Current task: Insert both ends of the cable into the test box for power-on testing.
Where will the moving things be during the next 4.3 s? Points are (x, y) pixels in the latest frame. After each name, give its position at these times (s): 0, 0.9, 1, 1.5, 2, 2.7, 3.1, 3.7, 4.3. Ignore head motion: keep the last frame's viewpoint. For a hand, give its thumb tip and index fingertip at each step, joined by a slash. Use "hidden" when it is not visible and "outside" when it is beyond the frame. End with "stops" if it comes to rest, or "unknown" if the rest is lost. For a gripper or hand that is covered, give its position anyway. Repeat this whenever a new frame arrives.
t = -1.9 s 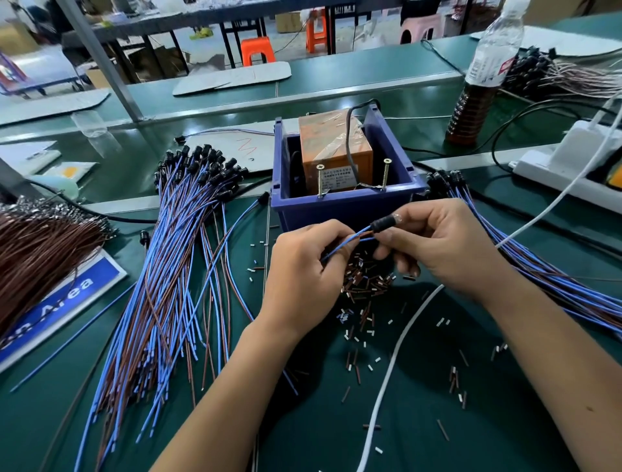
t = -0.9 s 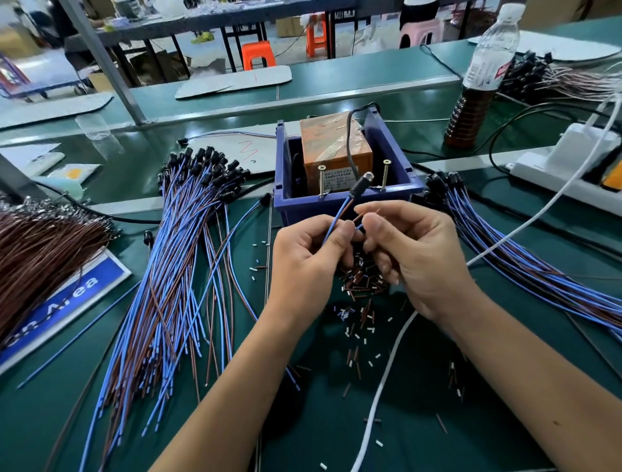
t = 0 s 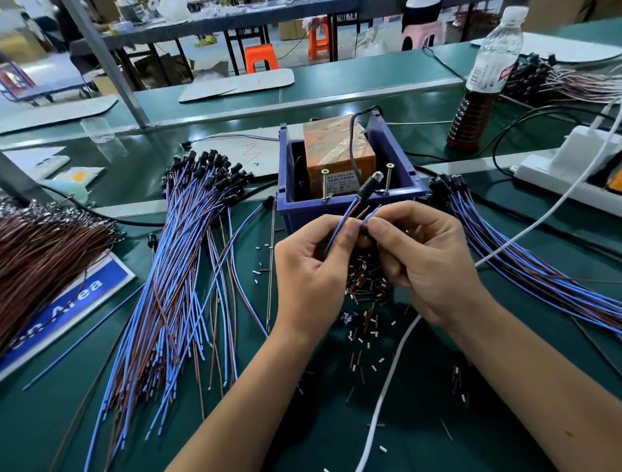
blue and brown lamp cable: (341, 225) (353, 288) (352, 289) (350, 291) (352, 288) (349, 291) (350, 292) (618, 317) (547, 264)
left hand: (349, 223)/(363, 236) (309, 205)/(304, 201) (307, 206)/(307, 208) (307, 206)/(313, 208) (311, 209)/(316, 206) (308, 204)/(316, 208) (307, 207)/(317, 211) unknown
right hand: (376, 224)/(371, 225) (414, 197)/(408, 194) (410, 196)/(405, 186) (405, 194)/(395, 185) (405, 197)/(393, 190) (405, 196)/(395, 191) (406, 198)/(395, 191) outside (573, 178)/(564, 175)

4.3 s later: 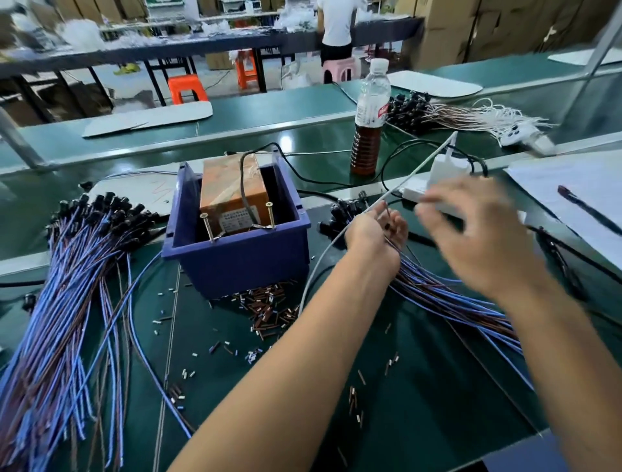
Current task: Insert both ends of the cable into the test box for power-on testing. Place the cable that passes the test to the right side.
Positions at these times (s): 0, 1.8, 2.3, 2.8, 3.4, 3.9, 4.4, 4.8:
blue and brown lamp cable: hidden hidden (43, 293) (60, 300) (271, 298) (255, 309) (245, 300) (241, 294)
left hand: (383, 215)/(391, 206) (127, 284)/(117, 275) outside outside (266, 279)/(270, 271) (249, 296)/(254, 292) (246, 282)/(250, 291) (249, 279)/(251, 280)
right hand: (421, 204)/(421, 200) (159, 327)/(160, 327) (61, 271)/(48, 306) (217, 300)/(228, 320) (271, 278)/(275, 298) (272, 284)/(273, 295) (277, 261)/(279, 275) (255, 287)/(252, 274)

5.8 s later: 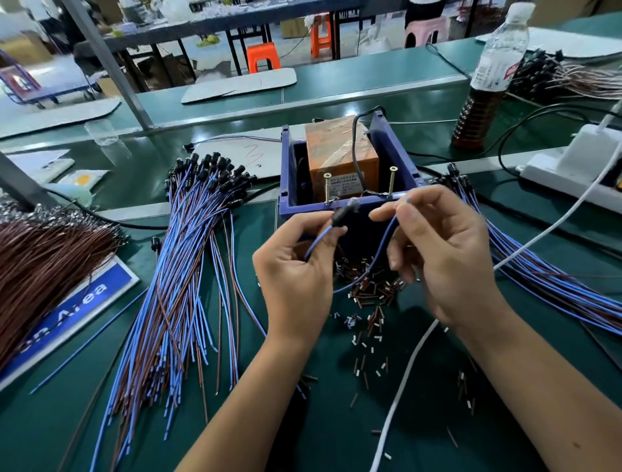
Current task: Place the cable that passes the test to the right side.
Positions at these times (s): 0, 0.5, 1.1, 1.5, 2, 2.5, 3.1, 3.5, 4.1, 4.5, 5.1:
blue and brown lamp cable: (345, 287) (356, 299) (351, 301) (394, 328) outside (571, 275) (557, 285) (559, 274) (538, 273) hidden hidden
left hand: (335, 225)/(340, 223) (312, 211)/(319, 212) (311, 215)/(321, 216) (396, 230)/(405, 241) unknown
right hand: (399, 207)/(400, 215) (410, 193)/(402, 191) (408, 192)/(398, 189) (433, 188)/(424, 181) outside outside (484, 237)/(484, 213) (501, 224)/(528, 252) (526, 251)/(554, 261) (525, 208)/(536, 216) (244, 251)/(266, 266)

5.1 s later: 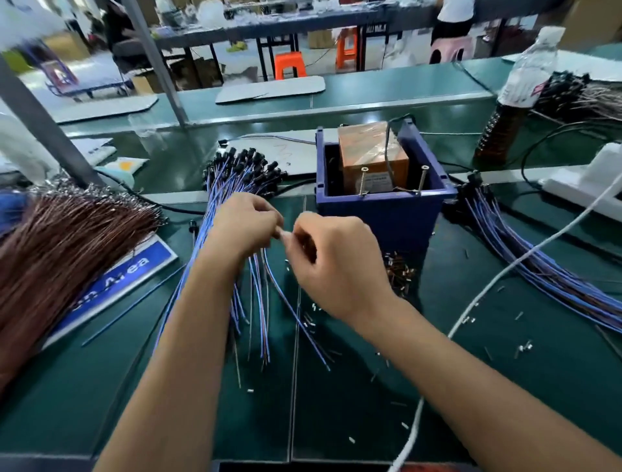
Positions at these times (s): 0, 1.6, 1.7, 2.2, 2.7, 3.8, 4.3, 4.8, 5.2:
blue and brown lamp cable: hidden (316, 226) (392, 236) (392, 244) (392, 240) (392, 251) (383, 246) (375, 230) (381, 231)
left hand: (267, 226)/(284, 226) (315, 127)/(309, 153) (410, 182)/(413, 193) (412, 242)/(404, 231) (382, 244)/(384, 245) (397, 244)/(408, 242) (392, 240)/(401, 246) (393, 217)/(397, 231) (398, 217)/(402, 228)
right hand: (285, 231)/(303, 247) (414, 230)/(416, 244) (406, 237)/(414, 252) (410, 242)/(413, 253) (425, 241)/(421, 229) (420, 228)/(416, 234) (418, 218)/(417, 237) (405, 229)/(403, 223) (414, 222)/(409, 216)

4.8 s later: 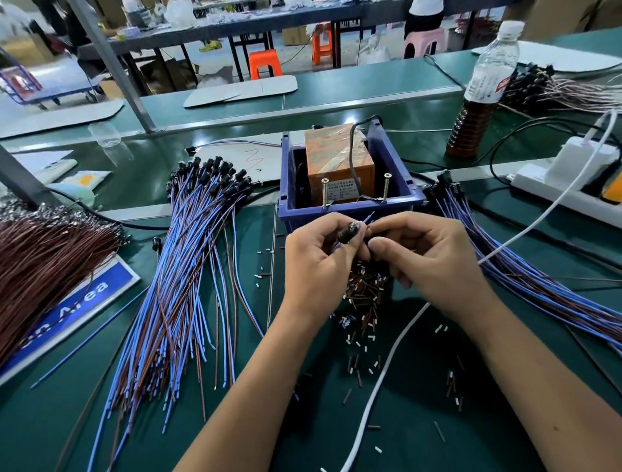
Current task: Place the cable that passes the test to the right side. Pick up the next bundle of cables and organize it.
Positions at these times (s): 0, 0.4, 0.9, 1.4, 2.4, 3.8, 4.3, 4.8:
blue and brown lamp cable: (340, 242) (347, 242) (345, 289) (347, 305) (609, 310) (516, 267) hidden hidden
left hand: (358, 227)/(364, 242) (363, 227)/(369, 237) (299, 207)/(303, 212) (310, 209)/(315, 213) (587, 248)/(616, 241) (455, 198)/(457, 194) (422, 258)/(439, 274) (212, 225)/(202, 220)
right hand: (370, 240)/(368, 233) (379, 232)/(374, 226) (411, 194)/(403, 197) (401, 195)/(392, 197) outside (514, 263)/(515, 258) (451, 205)/(441, 204) (261, 306)/(256, 295)

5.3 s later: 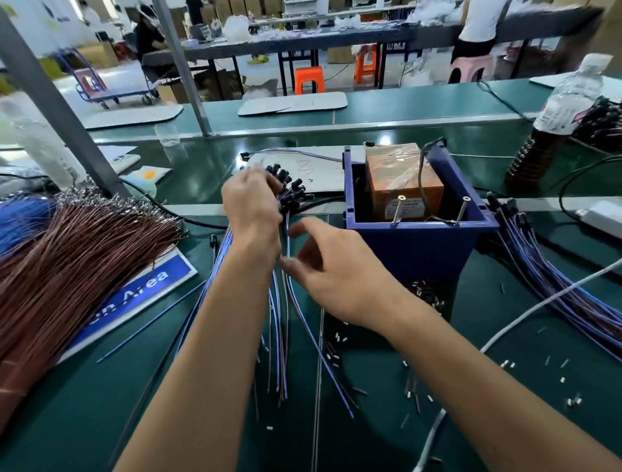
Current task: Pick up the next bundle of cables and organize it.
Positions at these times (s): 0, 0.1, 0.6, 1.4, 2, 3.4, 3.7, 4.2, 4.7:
blue and brown lamp cable: (262, 185) (273, 197) (303, 206) (443, 259) (419, 271) (433, 249) (408, 268) (416, 321) (416, 322)
left hand: (256, 167)/(278, 187) (238, 139)/(255, 153) (194, 133)/(217, 144) (462, 254)/(435, 270) (433, 267)/(433, 274) (419, 237)/(421, 246) (379, 219)/(385, 227) (380, 223)/(384, 224) (381, 223)/(388, 238)
right hand: (285, 259)/(288, 240) (278, 239)/(276, 222) (414, 241)/(409, 259) (451, 267)/(447, 270) (453, 257)/(454, 264) (484, 242)/(482, 249) (525, 209)/(528, 219) (486, 222)/(473, 219) (484, 222)/(471, 219)

